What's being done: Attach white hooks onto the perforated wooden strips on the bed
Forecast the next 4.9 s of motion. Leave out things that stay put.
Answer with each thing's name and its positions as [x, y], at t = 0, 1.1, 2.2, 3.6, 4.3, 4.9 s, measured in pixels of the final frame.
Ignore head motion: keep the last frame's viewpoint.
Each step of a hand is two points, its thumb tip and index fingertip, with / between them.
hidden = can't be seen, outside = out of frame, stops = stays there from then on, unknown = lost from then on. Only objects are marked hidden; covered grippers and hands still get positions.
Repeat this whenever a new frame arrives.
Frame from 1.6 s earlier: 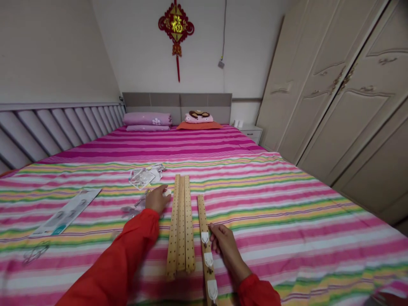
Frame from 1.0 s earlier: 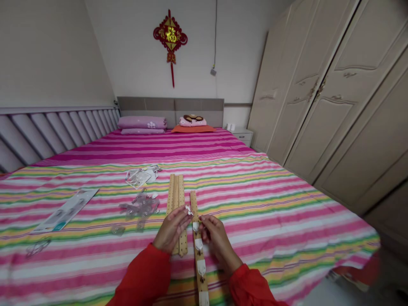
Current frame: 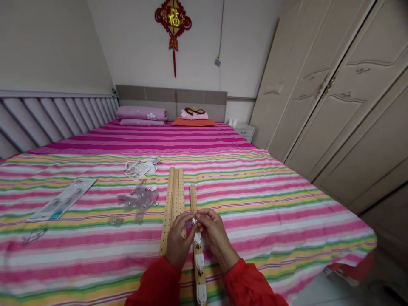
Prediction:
white adhesive hook: [194, 220] [193, 217] [195, 206] stops
left hand: [193, 225]/[195, 216] [192, 221]/[189, 222] [187, 214]/[193, 206] [191, 214]/[195, 207] [187, 210]/[191, 201] [155, 188]/[155, 188]
right hand: [197, 215]/[200, 212] [194, 221]/[196, 221] [196, 203]/[198, 204] [197, 205]/[199, 205] [196, 202]/[201, 207] [201, 195]/[202, 204]

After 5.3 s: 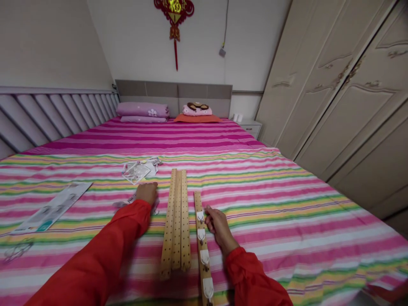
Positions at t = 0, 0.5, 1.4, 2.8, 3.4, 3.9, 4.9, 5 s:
white adhesive hook: [162, 191] [166, 189] [195, 216] [199, 216] [200, 221] [199, 217] [202, 205] [202, 204]
left hand: [154, 192]/[157, 187] [164, 191]/[164, 187] [198, 219]/[195, 217] [198, 221]/[196, 218] [199, 230]/[204, 229] [198, 213]/[197, 213] [200, 206]/[197, 202] [199, 204]/[197, 201]
right hand: [208, 204]/[208, 214] [208, 206]/[209, 214] [199, 211]/[199, 214] [204, 210]/[201, 215] [200, 216]/[200, 220] [201, 213]/[198, 211] [202, 203]/[203, 200] [202, 202]/[201, 198]

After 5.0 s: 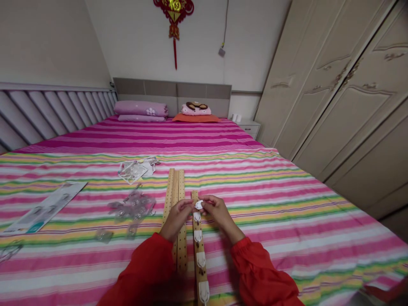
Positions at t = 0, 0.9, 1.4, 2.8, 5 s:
left hand: [196, 205]/[194, 202] [195, 201]/[194, 200] [194, 203]/[196, 202] [196, 205]/[198, 206] [155, 232]/[157, 232]

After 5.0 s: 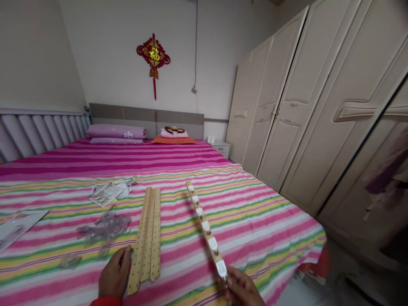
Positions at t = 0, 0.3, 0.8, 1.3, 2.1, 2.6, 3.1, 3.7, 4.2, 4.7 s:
white adhesive hook: hidden [218, 192] [225, 198] stops
white adhesive hook: hidden [214, 184] [222, 191] stops
perforated wooden strip: [156, 229] [156, 229] [156, 229] [156, 229] [155, 231] [148, 231] [150, 236] [154, 237] stops
left hand: [129, 248]/[132, 250] [129, 248]/[131, 250] [129, 249]/[133, 253] [129, 250]/[133, 254] [130, 251]/[134, 249] [128, 255]/[132, 246] [126, 256]/[131, 248] [122, 235]/[123, 235] [118, 228]/[117, 234] [123, 246]/[121, 249]

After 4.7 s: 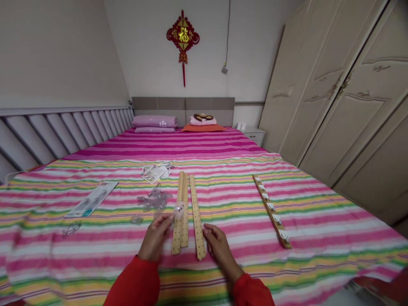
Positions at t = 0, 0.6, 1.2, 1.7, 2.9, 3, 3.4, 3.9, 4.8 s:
clear adhesive hook: [179, 209] [196, 240] [201, 253] [200, 241] stops
left hand: [174, 216]/[171, 217] [197, 239]/[193, 243] [199, 243]/[194, 245] [197, 232]/[197, 236] [198, 241]/[201, 239] [198, 240]/[200, 239] [199, 241]/[197, 242] [198, 245]/[198, 244] [195, 249]/[199, 239]
right hand: [205, 228]/[203, 226] [214, 231]/[212, 227] [204, 251]/[207, 252] [206, 246]/[208, 247] [209, 239]/[204, 241] [209, 234]/[207, 231] [206, 234]/[208, 237] stops

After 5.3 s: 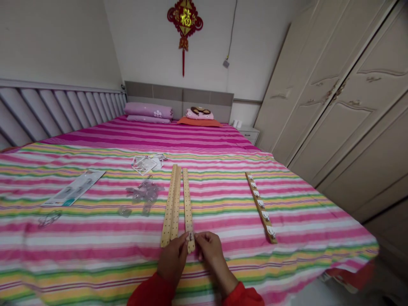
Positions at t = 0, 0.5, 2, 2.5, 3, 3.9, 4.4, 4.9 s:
perforated wooden strip: [187, 207] [187, 207] [191, 209] [198, 205] [193, 208] stops
clear adhesive hook: hidden hidden hidden hidden [146, 212] [143, 214] [175, 236] [185, 245]
left hand: [185, 242]/[190, 233] [185, 243]/[185, 229] [198, 225]/[196, 236] [197, 220]/[194, 232] unknown
right hand: [194, 232]/[197, 242] [196, 233]/[195, 230] [200, 240]/[202, 251] [197, 242]/[198, 250] [197, 238]/[195, 249] [206, 242]/[203, 246] [196, 241]/[191, 237] [199, 242]/[195, 242]

